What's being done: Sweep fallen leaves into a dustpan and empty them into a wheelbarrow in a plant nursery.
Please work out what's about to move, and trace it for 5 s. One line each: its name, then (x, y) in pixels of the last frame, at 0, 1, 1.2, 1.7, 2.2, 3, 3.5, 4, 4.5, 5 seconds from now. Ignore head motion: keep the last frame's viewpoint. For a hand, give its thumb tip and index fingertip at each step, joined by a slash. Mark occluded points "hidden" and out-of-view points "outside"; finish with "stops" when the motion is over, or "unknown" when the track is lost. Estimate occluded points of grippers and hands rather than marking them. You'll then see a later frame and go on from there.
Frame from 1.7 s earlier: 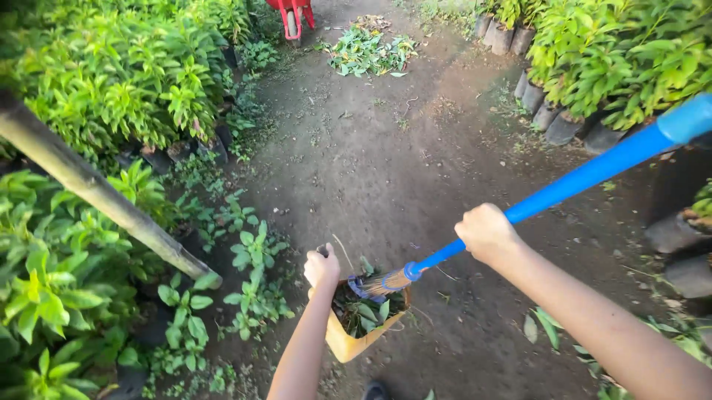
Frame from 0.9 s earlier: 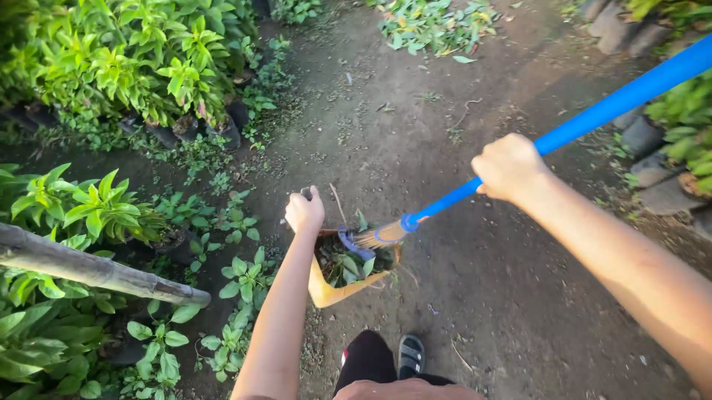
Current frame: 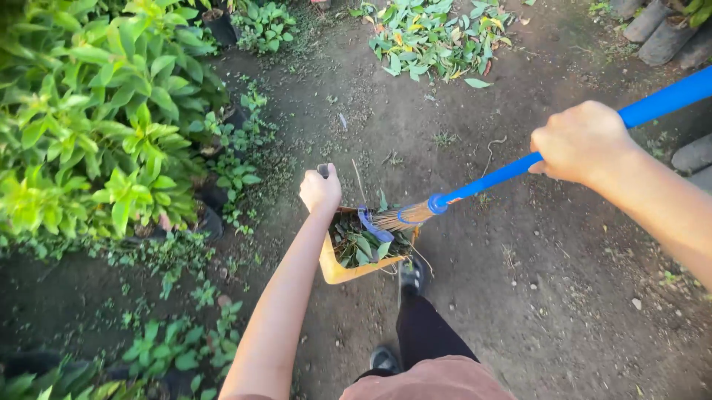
stick broom with blue handle: (501, 176) outside outside outside outside outside outside outside outside outside
yellow dustpan with wooden handle: (362, 244) (370, 74) (368, 33) outside outside outside outside outside outside outside
small bunch of dark leaves and twigs: (362, 244) (371, 54) (369, 10) outside outside outside outside outside outside outside
left hand: (331, 165)/(320, 178) (339, 1)/(329, 20) outside outside outside outside outside outside outside outside
right hand: (540, 173)/(554, 162) outside outside outside outside outside outside outside outside outside

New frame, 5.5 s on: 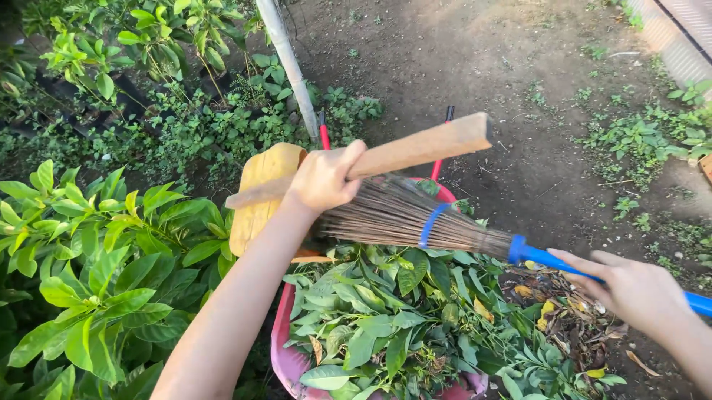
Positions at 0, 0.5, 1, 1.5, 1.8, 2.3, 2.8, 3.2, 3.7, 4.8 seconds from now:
stick broom with blue handle: (551, 260) (540, 282) (594, 277) (711, 349) outside outside outside outside outside outside
yellow dustpan with wooden handle: (273, 202) (241, 220) (274, 233) (414, 196) (579, 261) outside outside outside outside hidden
small bunch of dark leaves and twigs: (357, 234) (370, 229) (370, 229) hidden hidden hidden hidden hidden hidden hidden
left hand: (357, 178)/(357, 153) (284, 161)/(279, 137) (251, 136)/(241, 113) (366, 37)/outside (616, 93)/(628, 60) outside outside outside unknown
right hand: (573, 285)/(549, 245) (549, 293)/(532, 266) (598, 293)/(599, 267) (699, 357)/outside outside outside outside outside outside outside

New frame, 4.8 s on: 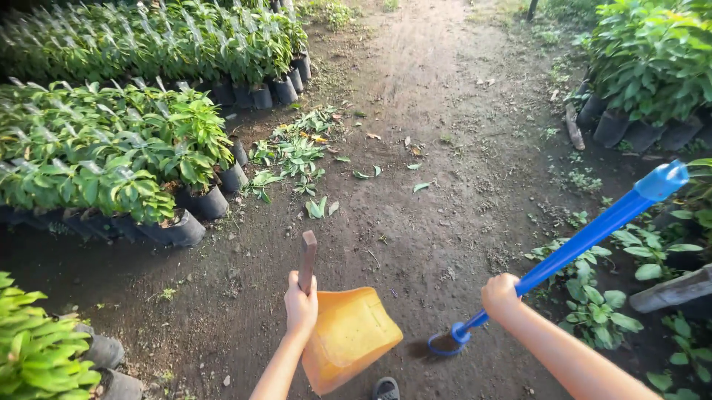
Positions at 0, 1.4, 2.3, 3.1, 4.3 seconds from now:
stick broom with blue handle: (497, 302) (441, 86) (359, 70) (300, 115) (301, 90)
yellow dustpan with wooden handle: (347, 336) (371, 114) (340, 89) (332, 136) (317, 133)
left hand: (313, 277)/(304, 280) (342, 97)/(337, 105) (322, 93)/(321, 102) (339, 140)/(343, 145) (322, 139)/(327, 141)
right hand: (501, 306)/(503, 303) (442, 86)/(443, 85) (366, 64)/(365, 66) (312, 106)/(309, 110) (316, 71)/(308, 80)

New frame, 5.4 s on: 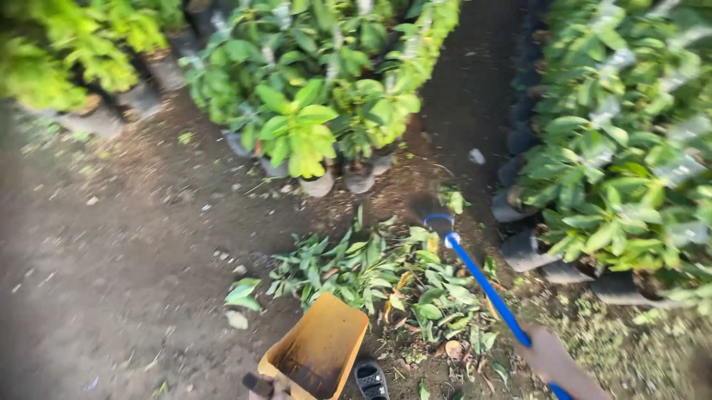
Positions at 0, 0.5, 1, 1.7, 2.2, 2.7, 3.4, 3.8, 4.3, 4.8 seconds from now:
stick broom with blue handle: (486, 287) (469, 299) (396, 318) (340, 347) (361, 359) outside outside outside outside outside
yellow dustpan with wooden handle: (317, 350) (340, 323) (280, 379) outside outside outside outside outside outside outside
loose pile of fallen green leaves: (373, 276) (376, 269) (356, 284) (379, 289) (374, 309) stops
left hand: (276, 367)/(270, 368) (288, 349)/(282, 350) outside outside outside outside outside outside outside outside
right hand: (515, 343)/(517, 317) (473, 329)/(471, 318) (455, 378)/(437, 348) (358, 363)/(347, 348) (430, 386)/(404, 364) outside/(377, 398) outside outside outside outside

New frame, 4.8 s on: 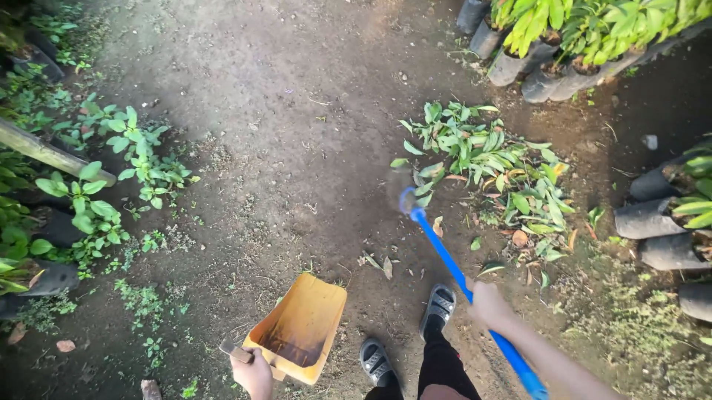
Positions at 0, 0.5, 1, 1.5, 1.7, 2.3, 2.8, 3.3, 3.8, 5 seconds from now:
stick broom with blue handle: (451, 264) (471, 317) (496, 331) (564, 342) (589, 362) (534, 301) (587, 315) (527, 270) (620, 296) (574, 236)
yellow dustpan with wooden handle: (298, 327) (302, 333) (348, 302) (391, 288) (404, 271) (422, 265) (417, 255) (428, 233) (437, 249) (456, 251)
loose pile of fallen green leaves: (489, 167) (489, 167) (489, 167) (489, 167) (489, 167) (485, 163) (488, 156) (491, 143) (488, 151) (487, 145)
left hand: (254, 347)/(247, 350) (261, 341)/(253, 340) (305, 306)/(302, 307) (348, 275)/(349, 273) (365, 253)/(363, 252) (383, 242)/(383, 241) (387, 236)/(384, 232) (395, 221)/(394, 217) (403, 236)/(399, 233) (414, 258)/(415, 256)
right hand: (475, 305)/(468, 292) (511, 353)/(489, 334) outside/(533, 375) outside/(580, 384) outside (530, 328)/(524, 327) (558, 331)/(560, 337) (515, 301)/(522, 312) (595, 325)/(602, 335) (577, 275)/(582, 277)

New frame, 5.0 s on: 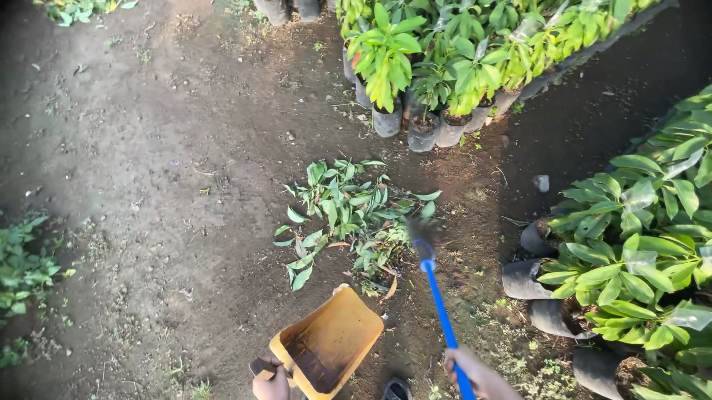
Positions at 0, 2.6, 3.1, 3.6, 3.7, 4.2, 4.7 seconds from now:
stick broom with blue handle: (442, 311) (400, 231) (388, 250) (416, 243) (423, 242) (404, 276) (452, 258)
yellow dustpan with wooden handle: (328, 341) hidden hidden (290, 311) (292, 317) (288, 328) (288, 351)
loose pile of fallen green leaves: (356, 217) (330, 235) (342, 235) (332, 236) stops
right hand: (445, 357)/(450, 358) (441, 271)/(435, 261) (405, 276)/(404, 273) unknown

